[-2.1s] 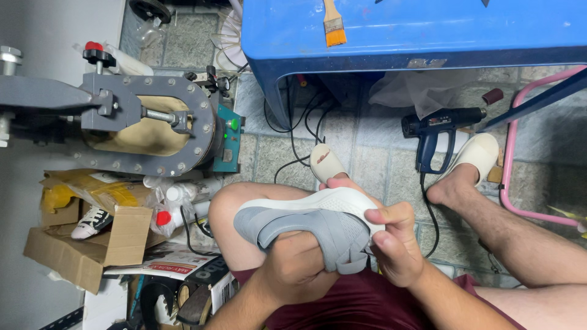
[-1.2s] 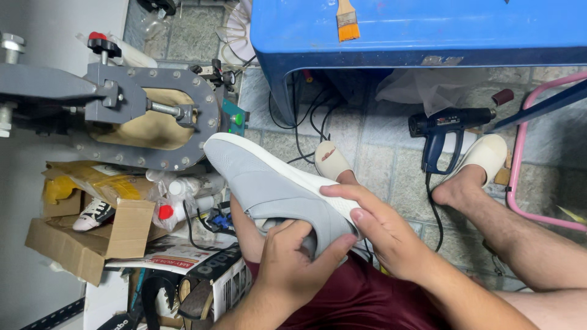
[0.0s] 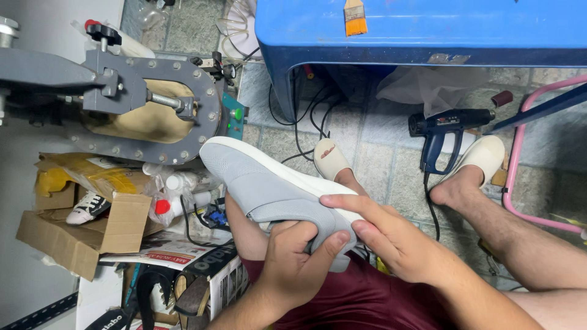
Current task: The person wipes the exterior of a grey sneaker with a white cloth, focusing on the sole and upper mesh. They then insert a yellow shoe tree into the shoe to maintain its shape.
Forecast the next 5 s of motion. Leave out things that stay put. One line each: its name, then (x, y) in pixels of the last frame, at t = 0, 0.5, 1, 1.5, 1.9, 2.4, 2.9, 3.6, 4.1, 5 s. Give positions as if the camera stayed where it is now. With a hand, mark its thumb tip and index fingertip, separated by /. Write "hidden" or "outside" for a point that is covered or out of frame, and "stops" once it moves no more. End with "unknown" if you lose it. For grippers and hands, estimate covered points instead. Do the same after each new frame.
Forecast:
grey sneaker with white sole: (278, 192) (279, 187) (281, 187) (286, 193) (289, 203) (290, 203) (286, 202) (302, 203) (308, 203) (333, 256)
left hand: (345, 236)/(335, 244) (345, 236)/(329, 247) (347, 227)/(334, 240) (343, 222)/(333, 242) (346, 227)/(341, 242) (346, 231)/(347, 242) (345, 233)/(350, 235) (337, 224)/(348, 219) (342, 220)/(351, 216) (318, 273)/(330, 232)
right hand: (359, 225)/(327, 200) (364, 227)/(333, 207) (364, 215)/(344, 191) (374, 214)/(344, 189) (363, 217)/(337, 197) (369, 216)/(342, 193) (380, 215)/(349, 183) (384, 216)/(354, 176) (374, 205)/(354, 177) (363, 220)/(335, 197)

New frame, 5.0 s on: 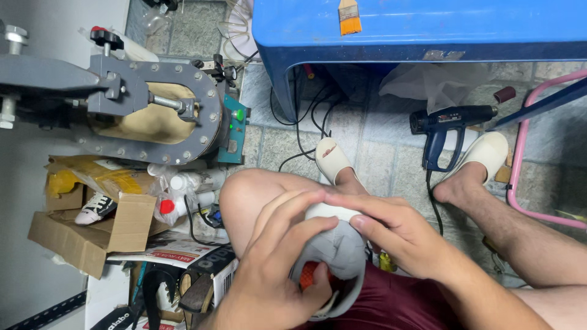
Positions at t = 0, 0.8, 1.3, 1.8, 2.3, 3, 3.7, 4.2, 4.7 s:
grey sneaker with white sole: (332, 255) (326, 259) (323, 259) (340, 250) (370, 220) (335, 193) (317, 189) (299, 195) (345, 195)
left hand: (317, 271)/(328, 230) (313, 250)/(334, 220) (303, 236)/(326, 214) (329, 217)/(313, 206) (382, 246)/(380, 213) (391, 261)/(366, 224) (383, 247)/(361, 235) (369, 249)/(367, 244) (300, 212)/(255, 169)
right hand: (362, 219)/(334, 197) (346, 235)/(327, 201) (348, 228)/(330, 202) (386, 213)/(347, 185) (424, 250)/(392, 208) (380, 236)/(393, 218) (390, 234)/(383, 196) (389, 219)/(368, 188) (435, 183)/(406, 177)

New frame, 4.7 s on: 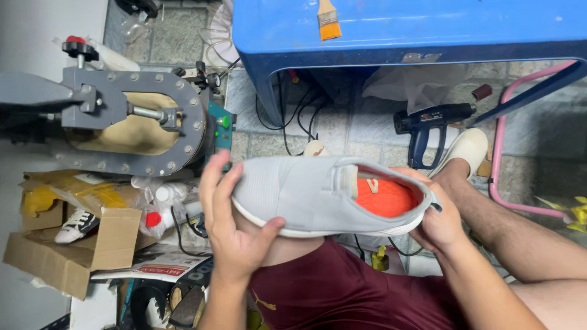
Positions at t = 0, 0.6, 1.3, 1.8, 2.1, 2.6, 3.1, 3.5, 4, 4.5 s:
grey sneaker with white sole: (330, 196) (492, 237) (438, 181) (478, 228) (477, 263) (452, 226) (421, 222) (390, 197) (405, 216) (411, 234)
yellow shoe tree toe piece: hidden hidden (552, 258) (532, 266) (556, 292) outside (462, 299) (414, 238) (435, 220) (433, 240)
yellow shoe tree heel piece: hidden hidden outside outside outside (586, 300) outside (508, 293) (540, 274) (515, 249)
left hand: (282, 219)/(234, 179) (488, 257)/(475, 180) (431, 102)/(445, 101) (428, 174)/(461, 163) (436, 242)/(458, 206) (408, 209)/(440, 209) (376, 204)/(432, 204) (352, 182)/(401, 181) (376, 201)/(396, 193) (450, 203)/(451, 180)
right hand: (416, 179)/(389, 175) (517, 262)/(520, 208) (553, 270)/(548, 267) (525, 264)/(520, 267) (546, 313)/(551, 302) outside outside/(494, 281) (422, 257)/(446, 214) (437, 235)/(452, 199) (502, 256)/(542, 226)

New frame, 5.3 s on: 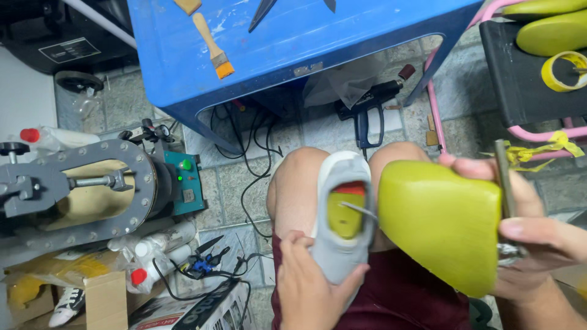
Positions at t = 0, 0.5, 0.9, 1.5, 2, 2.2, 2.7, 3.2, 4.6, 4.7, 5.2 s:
grey sneaker with white sole: (343, 215) (350, 258) (333, 250) (335, 262) (338, 263) (336, 267) (320, 262) (319, 263) (322, 242) (311, 250) (317, 245)
yellow shoe tree toe piece: (345, 215) (371, 239) (352, 239) hidden hidden hidden hidden hidden hidden hidden hidden
yellow shoe tree heel piece: (440, 223) (413, 233) (384, 228) (381, 237) (376, 229) (364, 237) (366, 235) (357, 240) (358, 222) (343, 234) (349, 229)
left hand: (360, 273)/(309, 238) (365, 209)/(372, 175) (336, 196)/(349, 182) (366, 253)/(372, 198) (366, 250)/(382, 208) (353, 261)/(370, 215) (319, 229)/(320, 213) (318, 222)/(325, 217) (305, 192)/(320, 169) (273, 190)/(305, 168) (304, 186)/(324, 193)
right hand: (434, 234)/(488, 196) (429, 268)/(453, 232) (432, 245)/(429, 217) (428, 215)/(448, 196) (535, 186)/(534, 193) (489, 200)/(544, 159) (367, 266)/(367, 220) (354, 268)/(357, 212) (332, 244)/(325, 197) (326, 255)/(306, 199) (323, 236)/(324, 210)

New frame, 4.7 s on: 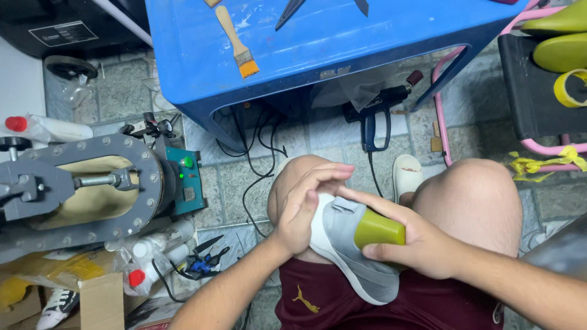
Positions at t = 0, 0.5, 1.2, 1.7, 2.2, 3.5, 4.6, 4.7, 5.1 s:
grey sneaker with white sole: (353, 248) (355, 243) (357, 235) (369, 253) (389, 237) (398, 233) (376, 237) (383, 238) (412, 202)
yellow shoe tree heel piece: (380, 233) (384, 228) (379, 225) (369, 229) (331, 231) (364, 186) (364, 196) (364, 203) (390, 209)
left hand: (319, 184)/(349, 164) (345, 182)/(362, 191) (351, 238)/(365, 205) (379, 260)/(381, 202) (336, 258)/(323, 205) (356, 144)/(351, 155) (367, 161)/(367, 173) (354, 153)/(360, 168) (366, 223)/(391, 193)
right hand: (365, 253)/(343, 195) (359, 234)/(362, 207) (355, 246)/(357, 183) (375, 218)/(358, 184) (443, 237)/(410, 203) (402, 184)/(397, 179) (382, 214)/(397, 214) (381, 236)/(401, 204) (434, 232)/(409, 171)

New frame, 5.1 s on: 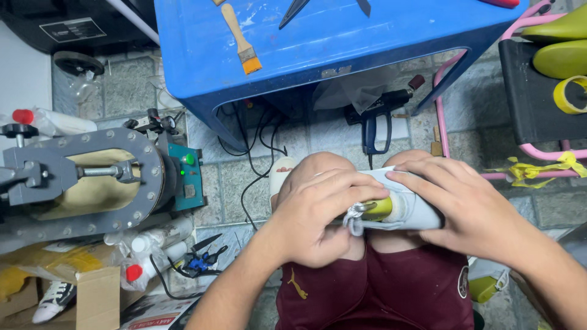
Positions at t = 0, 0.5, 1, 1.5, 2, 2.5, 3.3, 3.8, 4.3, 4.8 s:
grey sneaker with white sole: (394, 202) (411, 182) (395, 183) (399, 193) (412, 192) (408, 189) (388, 207) (328, 209) (326, 217) (344, 203)
yellow shoe tree heel piece: (374, 208) (369, 220) (364, 216) (327, 188) hidden hidden (378, 201) (390, 271) (385, 230) (394, 205)
left hand: (349, 220)/(370, 192) (376, 207)/(394, 175) (367, 216)/(390, 184) (453, 201)/(423, 164) (411, 218)/(403, 167) (402, 211)/(397, 185) (365, 223)/(379, 167) (320, 226)/(280, 200) (368, 244)/(347, 207) (364, 208)/(358, 195)
right hand: (420, 232)/(393, 172) (394, 232)/(378, 206) (372, 224)/(375, 215) (403, 224)/(403, 168) (401, 216)/(407, 172) (396, 215)/(400, 172) (414, 218)/(380, 166) (395, 202)/(365, 170) (385, 249)/(384, 221) (393, 226)/(383, 190)

